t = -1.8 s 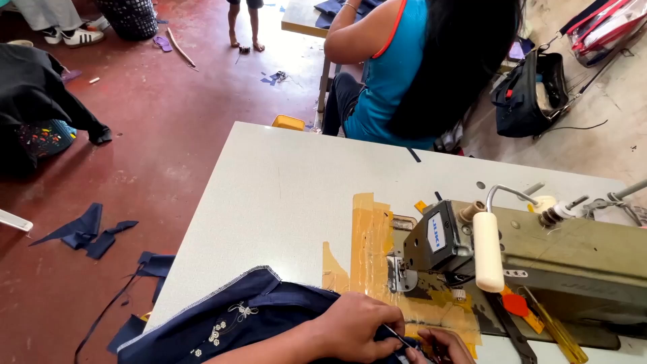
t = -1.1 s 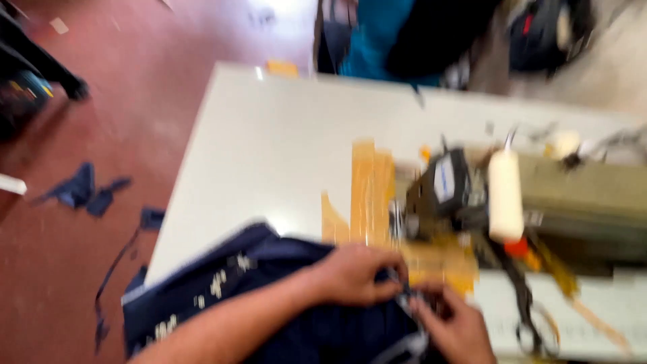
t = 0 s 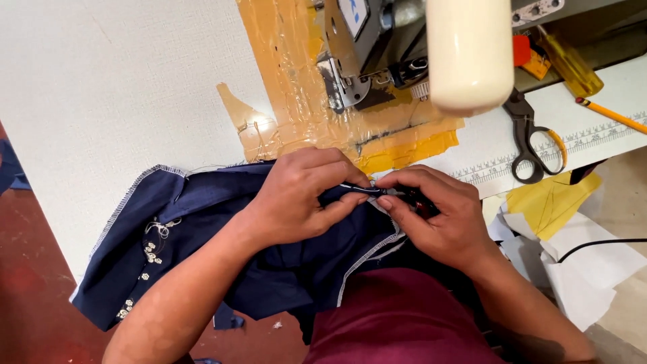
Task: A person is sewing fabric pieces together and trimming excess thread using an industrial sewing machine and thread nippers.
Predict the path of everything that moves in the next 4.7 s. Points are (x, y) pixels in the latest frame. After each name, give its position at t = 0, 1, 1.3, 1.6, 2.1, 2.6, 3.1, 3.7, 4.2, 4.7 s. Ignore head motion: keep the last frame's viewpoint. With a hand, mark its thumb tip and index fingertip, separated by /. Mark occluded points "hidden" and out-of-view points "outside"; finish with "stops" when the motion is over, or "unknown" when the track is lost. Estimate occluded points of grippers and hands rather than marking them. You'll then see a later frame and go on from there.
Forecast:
navy blue embroidered garment: (255, 243) (257, 229) (256, 228) (255, 227) (254, 228) (253, 228) (250, 228) stops
red-handled thread nippers: (409, 198) (405, 204) (403, 202) (405, 202) (404, 204) (401, 203) (399, 202) (396, 202) stops
right hand: (383, 195)/(379, 183) (391, 205)/(395, 193) (391, 205)/(392, 192) (391, 205)/(394, 193) (392, 206)/(393, 197) (387, 205)/(389, 194) (385, 203)/(388, 195) (381, 203)/(384, 194) (385, 205)/(386, 194) (377, 203)/(380, 188)

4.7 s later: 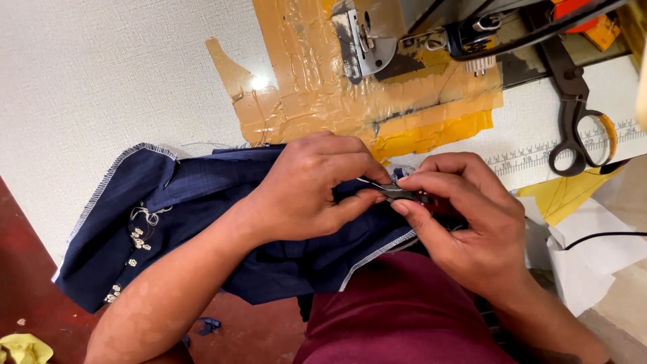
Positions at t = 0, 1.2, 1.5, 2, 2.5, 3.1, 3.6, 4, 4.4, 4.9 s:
navy blue embroidered garment: (246, 225) (247, 224) (247, 224) (234, 236) (226, 254) (234, 235) (236, 231) (239, 227) (242, 225) (244, 225)
red-handled thread nippers: (420, 196) (417, 194) (417, 192) (420, 195) (417, 190) (427, 182) (417, 189) (413, 190) stops
left hand: (383, 189)/(386, 185) (382, 187)/(385, 181) (383, 187)/(388, 181) (372, 199)/(386, 189) (373, 195)/(381, 185) (369, 184)/(374, 177) stops
right hand: (399, 198)/(404, 182) (398, 193)/(403, 179) (399, 194)/(403, 179) (391, 199)/(401, 182) (389, 201)/(397, 187) (402, 200)/(419, 145) (397, 197)/(401, 171) stops

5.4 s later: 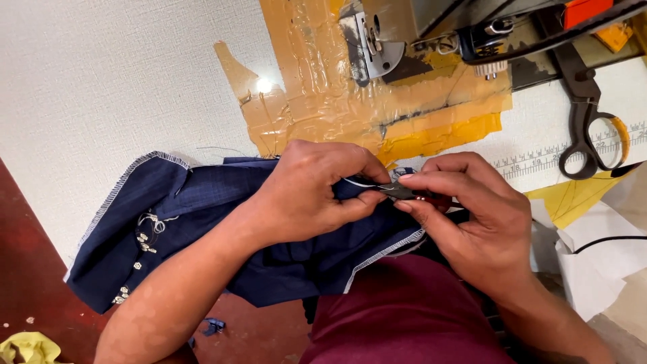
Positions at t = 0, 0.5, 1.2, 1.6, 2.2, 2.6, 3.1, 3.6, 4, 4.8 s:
red-handled thread nippers: (417, 194) (414, 193) (414, 192) (413, 193) (412, 193) (412, 192) (432, 200) (417, 192) stops
right hand: (400, 199)/(405, 178) (398, 197)/(401, 174) (397, 195)/(400, 179) (398, 197)/(399, 177) (397, 197)/(399, 178) (396, 195)/(400, 178) (414, 203)/(422, 178) (401, 195)/(405, 176) stops

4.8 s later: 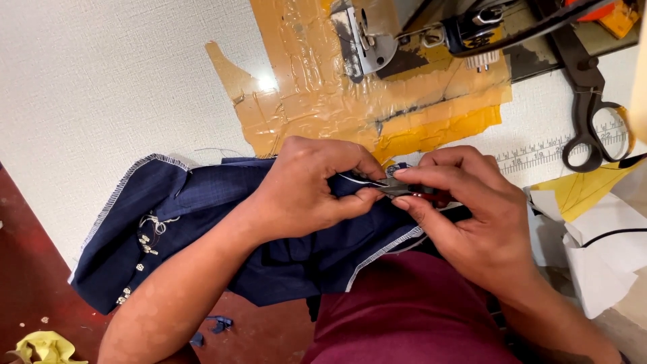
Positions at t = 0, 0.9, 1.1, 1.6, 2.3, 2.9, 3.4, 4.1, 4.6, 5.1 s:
navy blue embroidered garment: (251, 231) (251, 231) (251, 231) (252, 231) (251, 231) (272, 235) (292, 252) (297, 274) outside (141, 208)
red-handled thread nippers: (413, 190) (413, 190) (415, 190) (413, 189) (412, 190) (477, 131) (494, 115) stops
left hand: (375, 190)/(378, 179) (374, 190)/(379, 181) (375, 190)/(379, 183) (374, 189)/(379, 180) (375, 189)/(379, 180) (391, 194)/(392, 168) (347, 205)/(346, 175) (296, 227)/(265, 210) outside (331, 11)/outside
right hand: (400, 196)/(400, 173) (399, 192)/(399, 174) (401, 196)/(404, 173) (399, 195)/(401, 175) (399, 196)/(401, 175) (460, 143)/(487, 118) (430, 202)/(442, 190) (431, 209)/(440, 201) (384, 331)/(368, 303) (408, 210)/(393, 181)

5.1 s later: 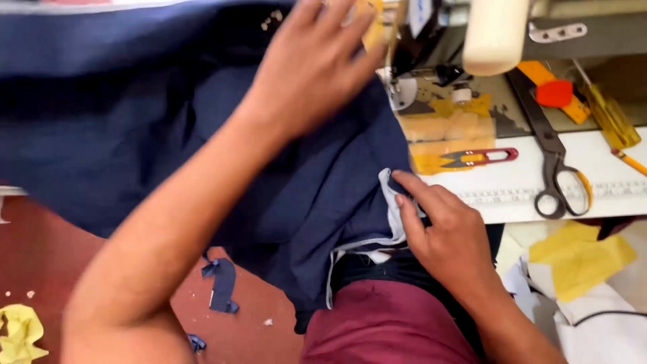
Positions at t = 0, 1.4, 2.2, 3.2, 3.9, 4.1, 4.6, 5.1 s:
navy blue embroidered garment: (227, 142) (274, 113) (278, 155) (274, 168) (263, 144) (260, 138) (261, 116) (254, 127)
left hand: (374, 52)/(382, 34) (391, 139)/(389, 148) (354, 147)/(347, 154) (367, 130)/(359, 119) (376, 146)/(369, 116) (372, 133)/(376, 97) (383, 91)/(398, 68) (380, 93)/(392, 66)
right hand: (401, 199)/(394, 174) (407, 197)/(406, 197) (399, 211)/(399, 199) (416, 183)/(413, 177) (411, 186)/(395, 163) (407, 181)/(393, 158) (394, 143)/(395, 118) (397, 146)/(392, 122)

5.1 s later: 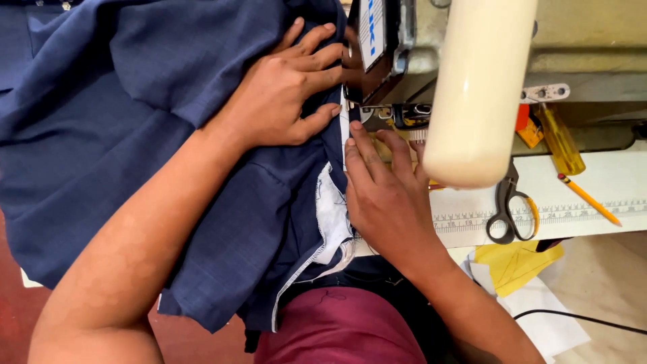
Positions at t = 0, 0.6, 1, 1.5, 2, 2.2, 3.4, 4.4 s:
navy blue embroidered garment: (182, 147) (188, 158) (207, 171) (215, 179) (210, 179) (215, 175) (211, 145) (214, 135)
left hand: (337, 109)/(352, 78) (337, 111)/(354, 72) (362, 230)/(350, 223) (325, 207)/(314, 212) (340, 224)/(341, 207) (380, 247)/(368, 236) (353, 186)/(343, 185) (354, 173)/(350, 174)
right hand: (356, 170)/(350, 143) (354, 173)/(354, 144) (437, 173)/(433, 162) (354, 167)/(347, 161) (359, 169)/(361, 167) (374, 185)/(371, 192) (382, 205)/(370, 200) (376, 198)/(364, 168)

